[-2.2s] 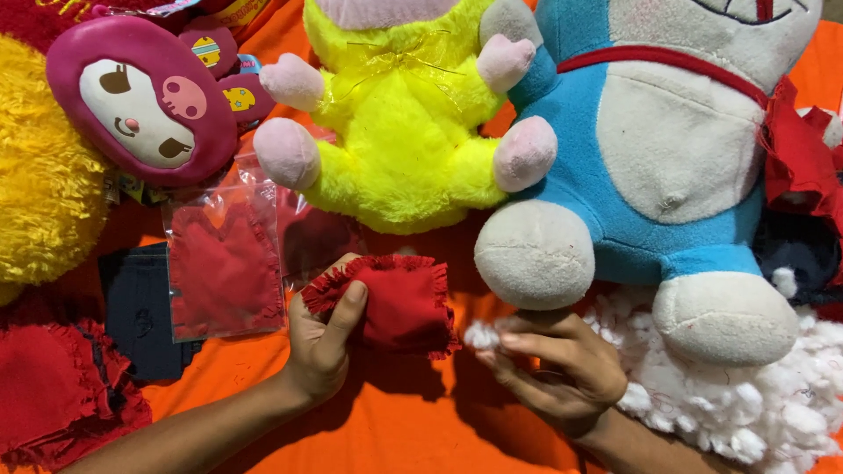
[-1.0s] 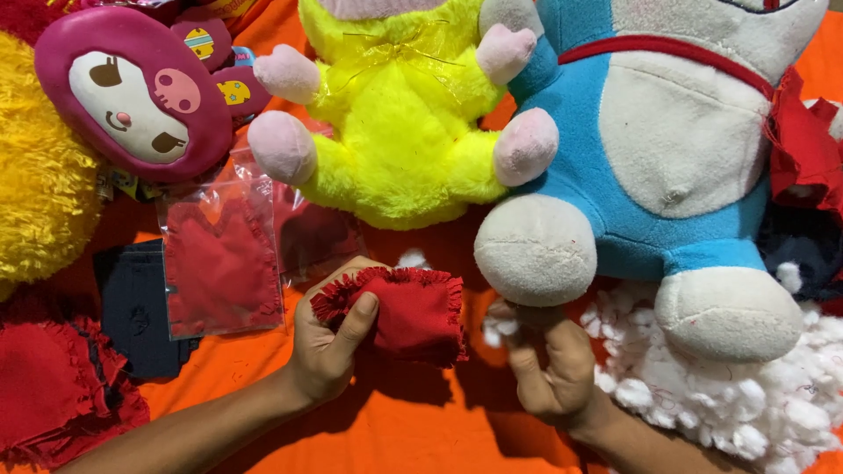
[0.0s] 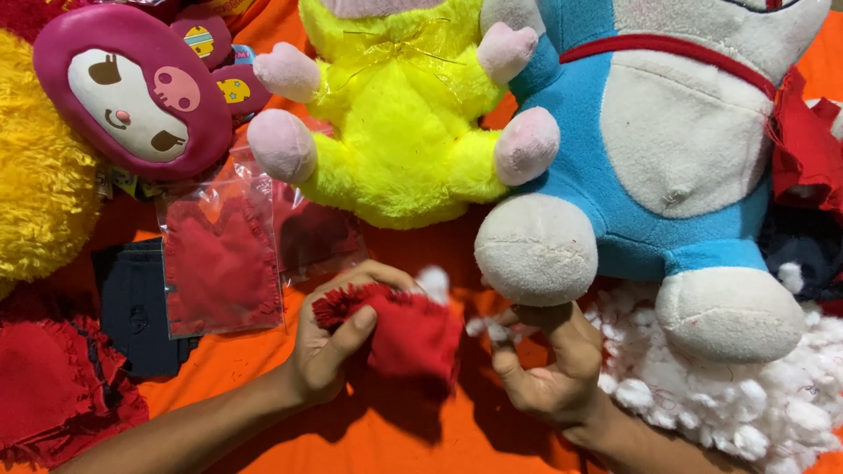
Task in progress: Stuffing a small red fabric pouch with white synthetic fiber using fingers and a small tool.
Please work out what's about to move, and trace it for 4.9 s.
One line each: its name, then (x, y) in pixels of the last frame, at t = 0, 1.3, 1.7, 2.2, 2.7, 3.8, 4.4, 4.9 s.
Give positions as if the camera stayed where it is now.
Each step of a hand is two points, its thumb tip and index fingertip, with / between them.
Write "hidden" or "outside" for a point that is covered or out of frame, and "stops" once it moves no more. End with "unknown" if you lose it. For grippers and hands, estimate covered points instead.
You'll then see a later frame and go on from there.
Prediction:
small red fabric pouch: (399, 332) (414, 319) (447, 323) (423, 325) (430, 319) (439, 343) (454, 314) (439, 360)
clump of white fiber: (432, 283) hidden (410, 300) stops
left hand: (374, 315)/(408, 301) (389, 316)/(412, 306) (419, 336)/(415, 297) (442, 364)/(446, 352) (437, 359)/(448, 357) (442, 380)/(467, 387) (424, 366)/(434, 348) (429, 398)/(426, 389)
right hand: (497, 343)/(505, 313) (481, 355)/(489, 339) (491, 359)/(511, 339) (472, 383)/(462, 358) (478, 370)/(490, 344) (460, 388)/(472, 353) (476, 381)/(477, 354) (457, 398)/(456, 387)

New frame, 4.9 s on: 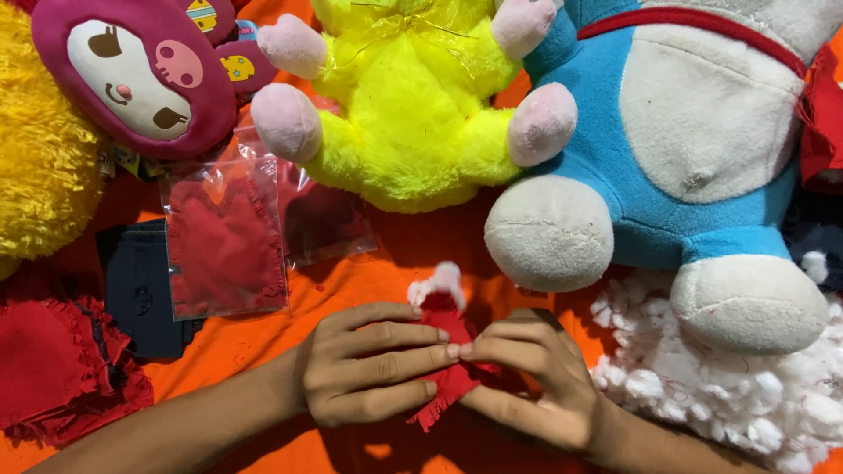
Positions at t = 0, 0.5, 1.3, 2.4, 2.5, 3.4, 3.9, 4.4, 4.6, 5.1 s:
small red fabric pouch: (445, 355) (445, 377) (446, 368) (452, 382) (450, 376) (533, 331) (482, 335) (458, 306) (465, 309) (454, 309)
clump of white fiber: (437, 284) (437, 284) (437, 284) (437, 284) (437, 284) (430, 272) (433, 326) (452, 321) (474, 327) (461, 342)
left hand: (434, 393)/(432, 384) (435, 394)/(435, 398) (420, 364)/(425, 354) (421, 374)/(428, 367) (419, 368)/(426, 358) (438, 338)/(443, 287) (426, 349)/(415, 338) (447, 359)/(477, 343) (445, 355)/(466, 334) (428, 357)/(448, 340)
right hand: (462, 394)/(461, 382) (456, 387)/(460, 376) (466, 375)/(467, 371) (457, 393)/(483, 391) (458, 388)/(474, 387) (572, 344)/(543, 315) (471, 367)/(482, 339) (475, 351)/(495, 310) (477, 347)/(498, 321) (474, 353)/(481, 335)

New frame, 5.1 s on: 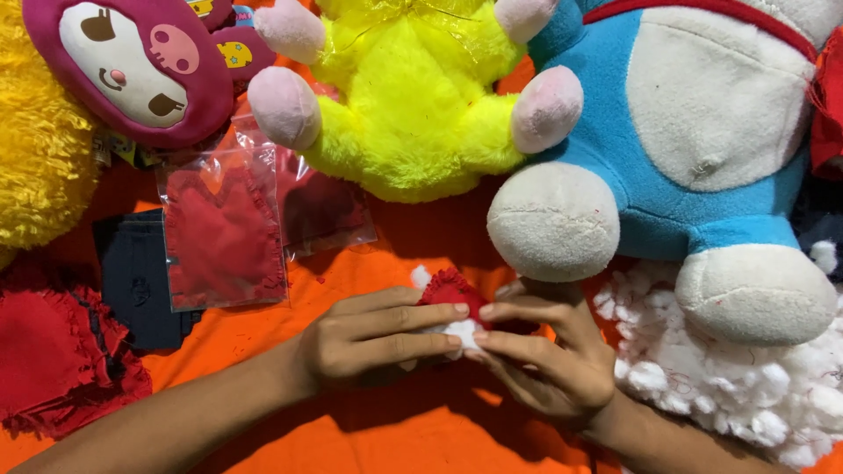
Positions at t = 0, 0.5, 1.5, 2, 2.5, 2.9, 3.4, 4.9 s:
small red fabric pouch: (456, 303) (458, 319) (457, 352) (455, 370) (456, 362) (451, 368) (453, 377) (449, 363)
clump of white fiber: (462, 337) (451, 347) (431, 378) (423, 391) (417, 383) (414, 386) (421, 394) (406, 388)
left hand: (429, 352)/(449, 334) (431, 369)/(428, 342) (419, 376)/(421, 363) (433, 379)/(452, 359) (433, 368)/(442, 352) (425, 369)/(438, 355) (430, 378)/(441, 358) (423, 364)/(430, 355)
right hand: (475, 347)/(482, 330) (542, 361)/(577, 341) (478, 376)/(472, 353) (473, 391)/(463, 373) (503, 378)/(496, 353) (471, 397)/(481, 355) (465, 394)/(465, 369) (471, 382)/(472, 373)

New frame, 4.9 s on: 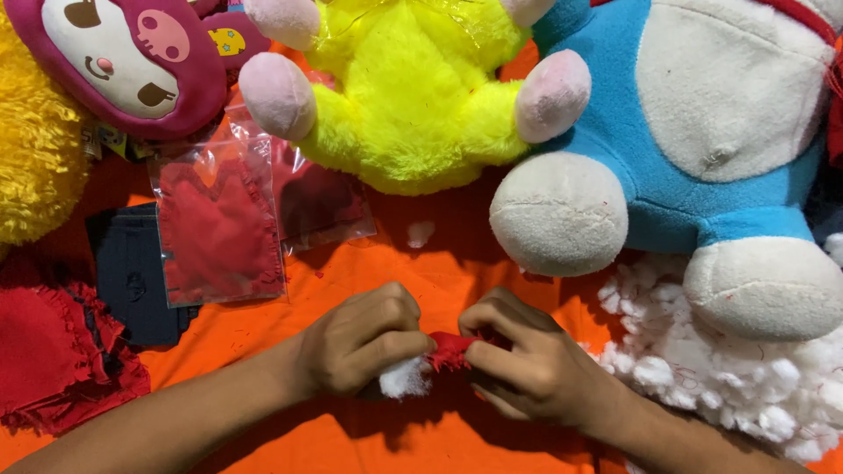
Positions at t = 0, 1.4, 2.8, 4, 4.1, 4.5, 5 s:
small red fabric pouch: (449, 352) (459, 373) (452, 343) (457, 320) (459, 316) (459, 307) (458, 308)
clump of white fiber: (404, 378) (416, 385) (439, 348) (415, 316) stops
left hand: (422, 353)/(430, 344) (432, 357)/(439, 347) (439, 339)/(450, 322) (420, 324)/(412, 302) (418, 321)/(411, 300) (424, 318)/(410, 298) (421, 322)/(404, 303)
right hand: (471, 371)/(473, 361) (468, 383)/(497, 383) (481, 364)/(471, 341) (500, 337)/(528, 308) (496, 331)/(522, 304) (483, 331)/(506, 296) (466, 343)/(476, 314)

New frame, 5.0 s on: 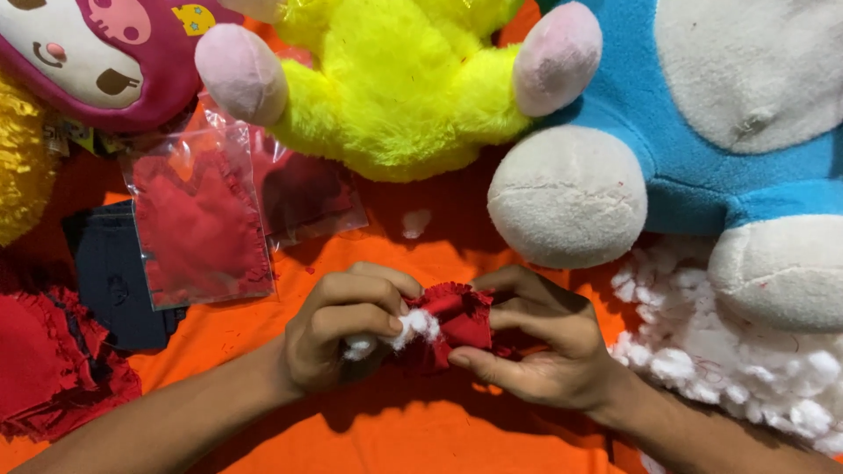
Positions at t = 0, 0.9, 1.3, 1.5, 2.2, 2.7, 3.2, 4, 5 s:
small red fabric pouch: (452, 325) (448, 311) (455, 306) (454, 306) (462, 311) (461, 306) (461, 321) (433, 316) (443, 245)
clump of white fiber: (399, 332) (398, 338) (400, 337) (396, 335) (398, 331) (395, 332) (396, 345) (373, 343) (399, 269)
left hand: (409, 342)/(387, 323) (419, 332)/(394, 321) (413, 341)/(397, 325) (409, 337)/(398, 322) (414, 340)/(400, 322) (412, 343)/(395, 322) (407, 354)/(397, 334) (391, 341)/(391, 314) (418, 263)/(415, 255)
right hand: (462, 362)/(473, 330) (472, 345)/(452, 317) (458, 343)/(483, 321) (469, 342)/(454, 322) (475, 347)/(455, 328) (475, 343)/(467, 315) (461, 356)/(467, 326) (432, 348)/(430, 343) (441, 292)/(430, 261)

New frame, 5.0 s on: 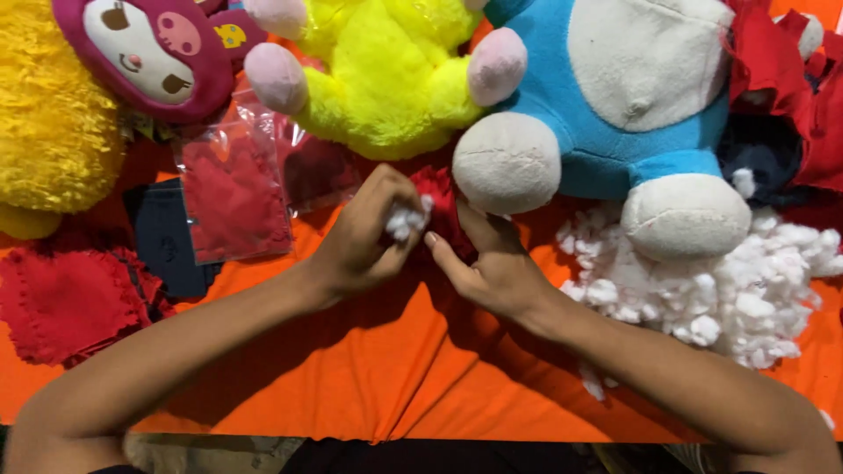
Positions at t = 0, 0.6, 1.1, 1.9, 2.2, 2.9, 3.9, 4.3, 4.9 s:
small red fabric pouch: (439, 204) (416, 182) (425, 177) (436, 213) (428, 226) (425, 235) (423, 230) (413, 251) (412, 234)
clump of white fiber: (407, 220) (390, 199) (394, 191) (395, 233) (383, 249) (380, 251) (403, 239) (366, 237) (370, 250)
left hand: (420, 217)/(418, 207) (405, 203)/(398, 180) (413, 180)/(406, 180) (412, 222)/(407, 226) (406, 234)/(398, 234) (403, 230)/(393, 239) (413, 241)/(404, 230) (393, 232)/(372, 234) (408, 232)/(374, 242)
right hand: (437, 240)/(429, 219) (372, 249)/(411, 194) (403, 210)/(409, 167) (420, 245)/(424, 224) (413, 251)/(418, 243) (412, 249)/(423, 252) (447, 233)/(441, 231) (454, 255)/(442, 243) (419, 265)/(423, 250)

